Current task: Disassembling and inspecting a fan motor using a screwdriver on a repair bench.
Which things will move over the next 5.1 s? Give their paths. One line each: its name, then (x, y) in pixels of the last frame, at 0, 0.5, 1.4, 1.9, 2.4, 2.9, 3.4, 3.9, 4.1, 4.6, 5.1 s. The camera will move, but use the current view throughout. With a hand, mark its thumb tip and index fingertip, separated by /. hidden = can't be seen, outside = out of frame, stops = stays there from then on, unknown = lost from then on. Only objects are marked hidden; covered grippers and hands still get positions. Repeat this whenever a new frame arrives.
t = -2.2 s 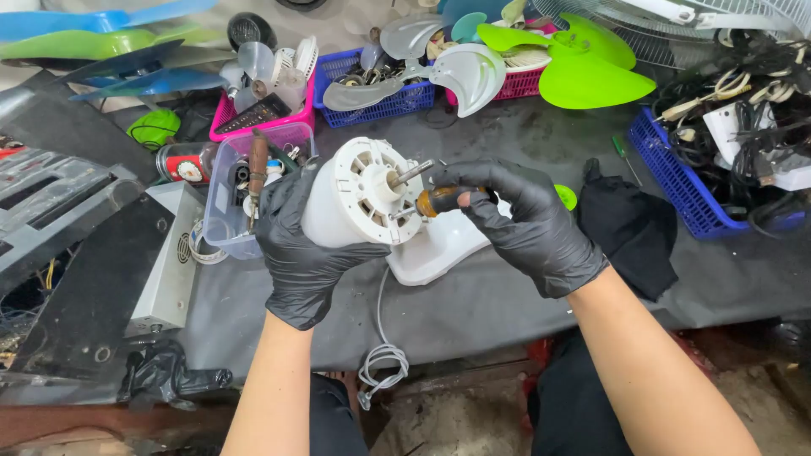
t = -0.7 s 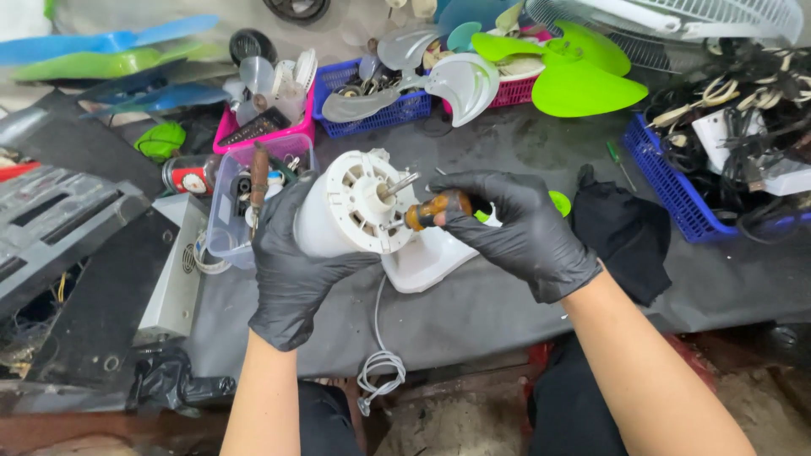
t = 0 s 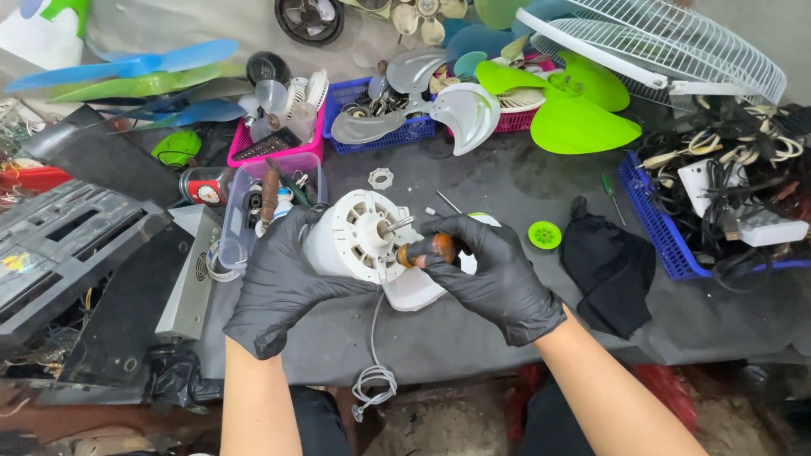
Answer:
white fan motor with base: (365, 239) (366, 241) (359, 239) (357, 219) (355, 225) (350, 227) (348, 223) (341, 220) (338, 214) (355, 232) (349, 225)
stubby amber-handled screwdriver: (422, 251) (419, 246) (477, 202) (493, 195) (443, 207) (443, 207) (443, 207) (443, 207) (443, 207) (481, 215) (472, 149)
left hand: (376, 275)/(341, 209) (374, 295)/(329, 204) (367, 283)/(325, 200) (331, 240)/(308, 181) (325, 246)/(310, 182) (326, 240)/(308, 189) (329, 243)/(307, 185) (316, 231)/(294, 185) (300, 227)/(293, 190) (359, 251)/(321, 188) (353, 245)/(317, 188)
right hand: (419, 253)/(420, 232) (439, 267)/(428, 226) (499, 195)/(487, 191) (492, 209)/(500, 194) (450, 200)/(449, 207) (364, 275)/(356, 259) (360, 272)/(341, 254) (538, 167)/(525, 157) (565, 163)/(563, 157) (485, 227)/(495, 214) (509, 165)/(520, 153)

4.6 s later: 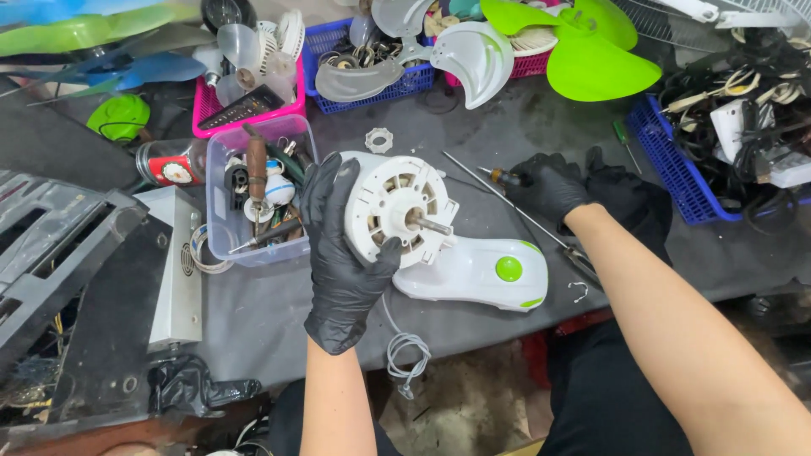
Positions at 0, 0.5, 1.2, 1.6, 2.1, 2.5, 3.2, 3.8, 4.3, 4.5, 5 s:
stubby amber-handled screwdriver: (509, 177) (542, 104) (456, 237) (452, 239) (445, 236) (438, 233) (423, 251) (419, 251) (416, 251) (421, 254) (422, 255)
right hand: (502, 188)/(508, 174) (545, 120)/(558, 105) (457, 247)/(450, 227) (449, 254)/(465, 222) (443, 255)/(461, 223) (446, 261)/(423, 243) (444, 264)/(414, 227) (448, 267)/(412, 233) (446, 283)/(405, 240) (445, 277)/(418, 226) (448, 277)/(420, 229)

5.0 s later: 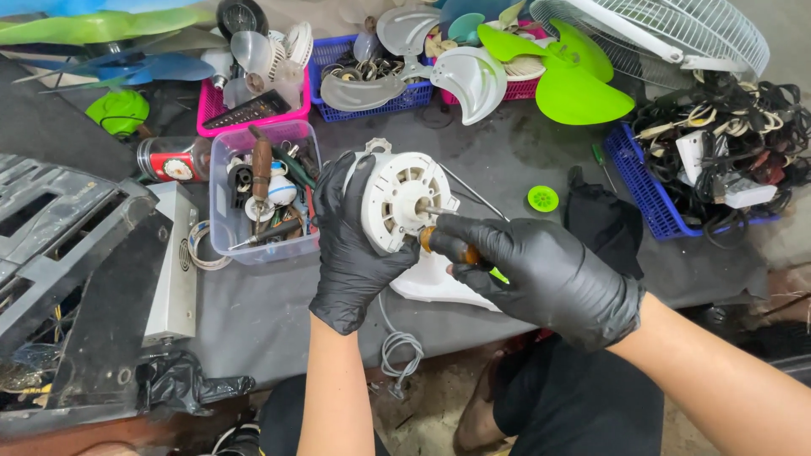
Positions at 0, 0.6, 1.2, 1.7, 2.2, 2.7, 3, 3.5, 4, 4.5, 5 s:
right hand: (460, 270)/(437, 225) (451, 273)/(433, 227) (442, 269)/(430, 230) (439, 273)/(431, 232) (448, 257)/(450, 224) (450, 255)/(433, 215) (442, 255)/(429, 223) (445, 258)/(436, 220) (453, 263)/(432, 235) (446, 263)/(423, 223) (442, 249)/(419, 211)

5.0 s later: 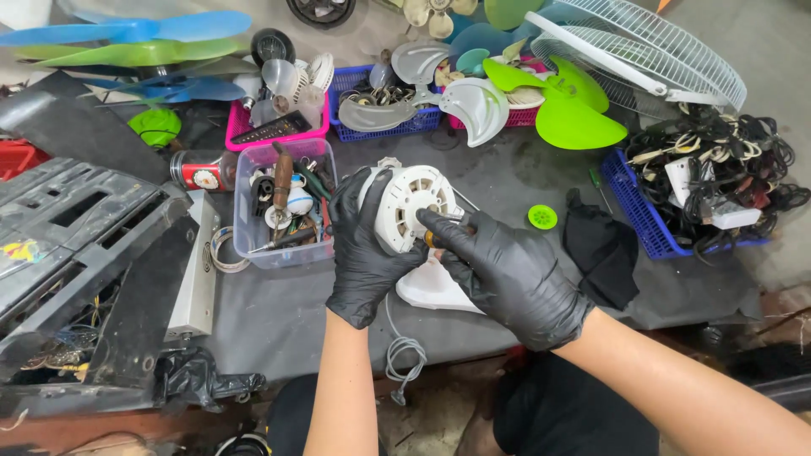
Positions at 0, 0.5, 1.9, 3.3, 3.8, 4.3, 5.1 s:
stubby amber-handled screwdriver: (437, 242) (447, 249) (447, 258) (444, 260) (446, 260) (449, 263) (495, 285)
left hand: (426, 239)/(389, 172) (429, 245)/(390, 171) (407, 235)/(361, 174) (408, 237)/(360, 175) (409, 244)/(362, 182) (408, 242)/(359, 176) (426, 238)/(385, 176)
right hand: (447, 248)/(427, 214) (455, 267)/(431, 209) (451, 268)/(451, 244) (448, 275)/(453, 244) (445, 277)/(445, 244) (452, 284)/(447, 260) (504, 291)/(495, 283)

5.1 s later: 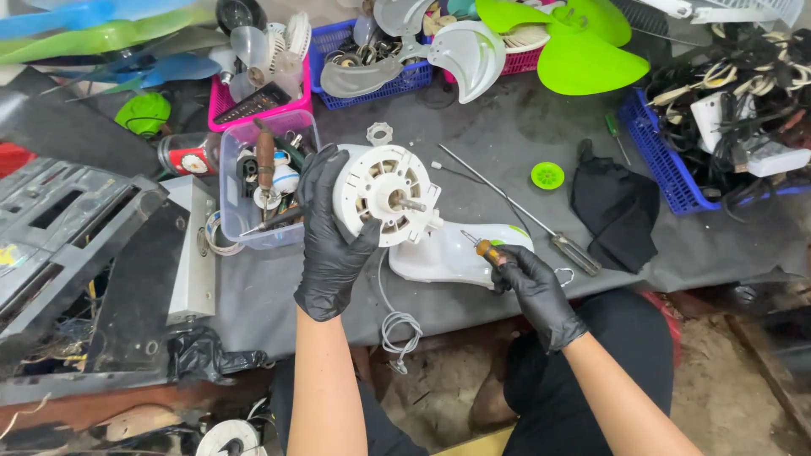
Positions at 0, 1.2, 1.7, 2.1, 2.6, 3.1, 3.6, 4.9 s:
white fan motor with base: (384, 196) (385, 212) (368, 201) (380, 208) (380, 213) (381, 196) stops
stubby amber-handled screwdriver: (490, 253) (491, 247) (460, 270) (430, 264) (433, 259) (419, 258) (416, 246) (420, 243)
left hand: (391, 217)/(342, 153) (397, 239)/(343, 171) (340, 212)/(322, 165) (360, 224)/(338, 174) (365, 233)/(338, 176) (361, 212)/(339, 163) (358, 216)/(336, 166) (371, 235)/(347, 164)
right hand: (500, 260)/(492, 251) (501, 254)/(497, 242) (471, 288)/(477, 256) (439, 286)/(447, 248) (435, 271)/(451, 239) (421, 276)/(410, 247) (423, 267)/(416, 227) (435, 255)/(421, 227)

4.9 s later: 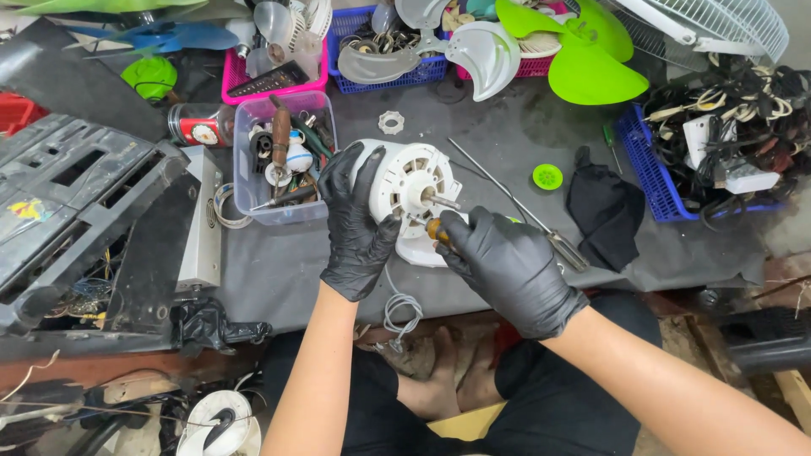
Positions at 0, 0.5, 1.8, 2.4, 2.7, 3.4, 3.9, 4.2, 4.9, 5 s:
left hand: (401, 220)/(380, 152) (408, 226)/(381, 154) (411, 230)/(376, 151) (415, 244)/(377, 152) (423, 235)/(376, 152) (424, 237)/(376, 153) (422, 238)/(376, 157) (428, 241)/(376, 155) (425, 237)/(373, 157) (444, 251)/(382, 154)
right hand: (453, 244)/(444, 217) (444, 242)/(456, 224) (452, 240)/(452, 219) (440, 246)/(456, 222) (449, 261)/(452, 234) (456, 247)/(442, 215) (457, 252)/(444, 222) (451, 248)/(452, 209) (451, 245)/(448, 222) (455, 246)/(448, 227)

